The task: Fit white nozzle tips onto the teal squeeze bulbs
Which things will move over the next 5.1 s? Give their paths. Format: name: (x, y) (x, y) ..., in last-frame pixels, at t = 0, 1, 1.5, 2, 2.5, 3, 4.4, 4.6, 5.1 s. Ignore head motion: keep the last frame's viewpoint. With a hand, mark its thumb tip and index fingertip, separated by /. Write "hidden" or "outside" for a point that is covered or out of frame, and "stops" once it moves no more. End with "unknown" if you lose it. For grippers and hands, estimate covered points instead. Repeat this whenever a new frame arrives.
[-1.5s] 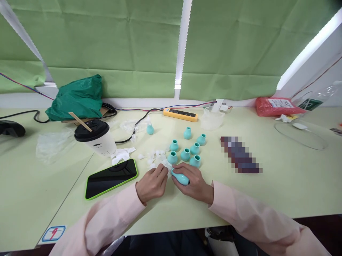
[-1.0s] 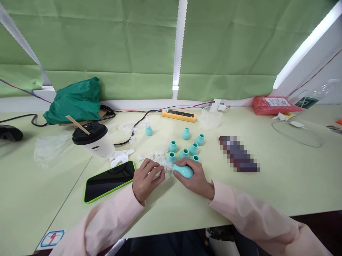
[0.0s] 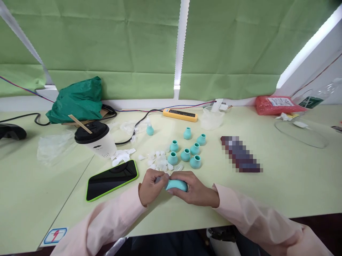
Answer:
teal squeeze bulb: (177, 186) (187, 142) stops
teal squeeze bulb: (150, 131) (150, 131) (150, 131) (153, 110) (176, 189) (182, 181) (185, 176) stops
clear plastic connector: (150, 125) (150, 125) (151, 114) (152, 102) (167, 187) (168, 183) (174, 168) (174, 167) (178, 163)
white nozzle tip: (149, 122) (149, 122) (150, 109) (152, 96) (160, 187) (152, 169) hidden hidden hidden
left hand: (168, 175)/(160, 188) (165, 167)/(162, 160) (165, 168)/(161, 153) (164, 167)/(161, 153) (170, 187)/(166, 187) (157, 155)/(156, 174) (172, 173)/(176, 172) (170, 172)/(174, 172) (162, 159)/(163, 160)
right hand: (169, 192)/(168, 186) (188, 141)/(185, 137) (152, 138)/(145, 125) (147, 114)/(148, 106) (180, 198)/(168, 202) (176, 190)/(174, 179) (179, 176)/(180, 174) (179, 177)/(179, 173) (185, 169)/(184, 172)

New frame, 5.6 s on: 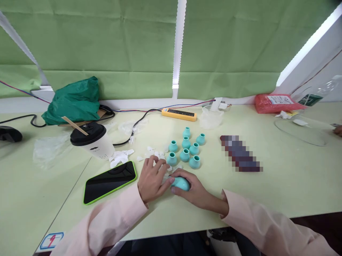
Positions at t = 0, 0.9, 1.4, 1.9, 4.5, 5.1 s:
teal squeeze bulb: (181, 183) hidden hidden (296, 185) (207, 150) (207, 150)
teal squeeze bulb: (172, 159) (172, 159) (168, 152) (165, 150) stops
clear plastic connector: (168, 179) (182, 198) (174, 183) (175, 172) hidden hidden
clear plastic connector: hidden hidden hidden hidden (178, 167) (176, 175)
left hand: (171, 175)/(171, 168) (187, 204)/(178, 191) (177, 187)/(173, 180) (175, 176)/(177, 167) (162, 171)/(165, 169) (166, 172)/(167, 172)

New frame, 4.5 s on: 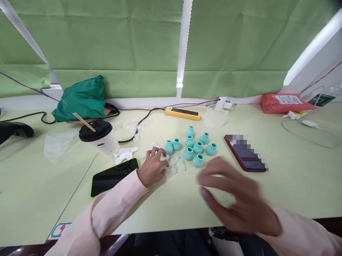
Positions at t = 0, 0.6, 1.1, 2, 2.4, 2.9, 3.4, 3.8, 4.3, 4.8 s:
teal squeeze bulb: (198, 161) (198, 161) (198, 161) (198, 161) (198, 161) (198, 161) (198, 161) (198, 160) (199, 158) (186, 194)
clear plastic connector: (181, 165) (179, 173) (181, 170) (182, 171) (181, 173) (181, 173) (173, 169) (172, 166) (174, 170) (171, 164)
left hand: (165, 169)/(169, 167) (169, 170)/(170, 170) (175, 168)/(177, 164) (175, 173)/(183, 165) (175, 179)/(182, 167) (178, 181)/(183, 168) (175, 174)/(177, 166) (175, 172)/(176, 161) (178, 172)/(178, 168) (173, 163)/(176, 159)

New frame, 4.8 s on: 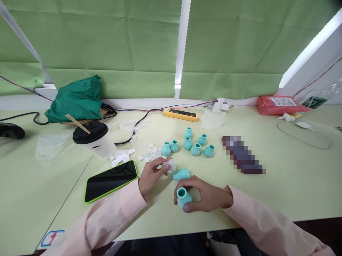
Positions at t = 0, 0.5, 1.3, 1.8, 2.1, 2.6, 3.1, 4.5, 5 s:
teal squeeze bulb: (184, 198) (182, 175) (188, 178) (187, 176) (188, 178) (199, 166) (195, 173) (193, 174) (192, 176)
clear plastic connector: (168, 166) (167, 162) (173, 173) (173, 176) (175, 178) (191, 154) (187, 162) (180, 175) (179, 175)
left hand: (171, 166)/(173, 161) (164, 159)/(168, 152) (173, 178)/(176, 168) (174, 180)/(180, 172) (176, 182)/(184, 175) (167, 169)/(170, 159) (165, 160)/(166, 158) (171, 181)/(174, 172) (173, 181)/(175, 173)
right hand: (186, 213)/(178, 201) (178, 183)/(175, 170) (182, 181)/(180, 173) (179, 184)/(180, 176) (180, 189)/(179, 181) (195, 158)/(190, 162) (190, 164)/(186, 164) (183, 180)/(181, 175) (181, 180)/(178, 175)

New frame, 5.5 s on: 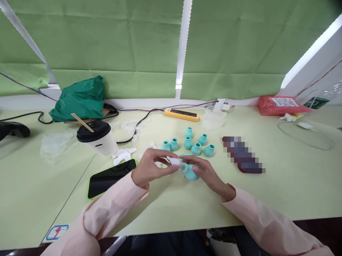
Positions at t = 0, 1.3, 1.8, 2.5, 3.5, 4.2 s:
teal squeeze bulb: (191, 172) (156, 136) stops
clear plastic connector: (183, 166) (155, 131) stops
white nozzle tip: (174, 161) (155, 127) stops
clear plastic connector: hidden (170, 169) (175, 170) (177, 168) (178, 172) (172, 168)
left hand: (175, 165)/(176, 157) (160, 172)/(164, 169) (166, 164)/(170, 164) (173, 171)/(173, 166) (176, 179)/(181, 168) (173, 171)/(174, 164)
right hand: (190, 167)/(182, 160) (177, 174)/(173, 161) (177, 175)/(173, 167) (184, 169)/(180, 171) (182, 171)/(182, 175) (185, 164)/(179, 155)

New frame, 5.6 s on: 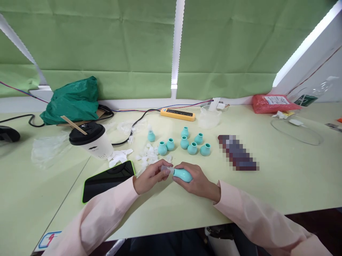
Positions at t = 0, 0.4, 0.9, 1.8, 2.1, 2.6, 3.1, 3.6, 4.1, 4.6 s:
teal squeeze bulb: (183, 175) (184, 174) (182, 175) (189, 165) (189, 167) (188, 169) (185, 175) (183, 179) (185, 178) (185, 178)
clear plastic connector: (168, 170) (170, 172) (169, 174) (183, 155) (183, 158) (178, 165) (174, 171) (171, 176) (173, 175) (174, 174)
left hand: (170, 170)/(173, 168) (171, 172)/(168, 172) (172, 177)/(169, 176) (155, 166)/(160, 160) (155, 167)/(160, 164) (162, 164)/(165, 159) (169, 175)/(170, 165) (168, 180)/(170, 172) (169, 180)/(171, 169) (168, 174)/(169, 166)
right hand: (176, 178)/(176, 170) (176, 178)/(177, 170) (174, 181)/(175, 173) (185, 158)/(183, 159) (185, 160)/(182, 160) (179, 171)/(176, 165) (176, 177)/(171, 168) (175, 181)/(169, 172) (175, 181)/(168, 171) (175, 180)/(174, 172)

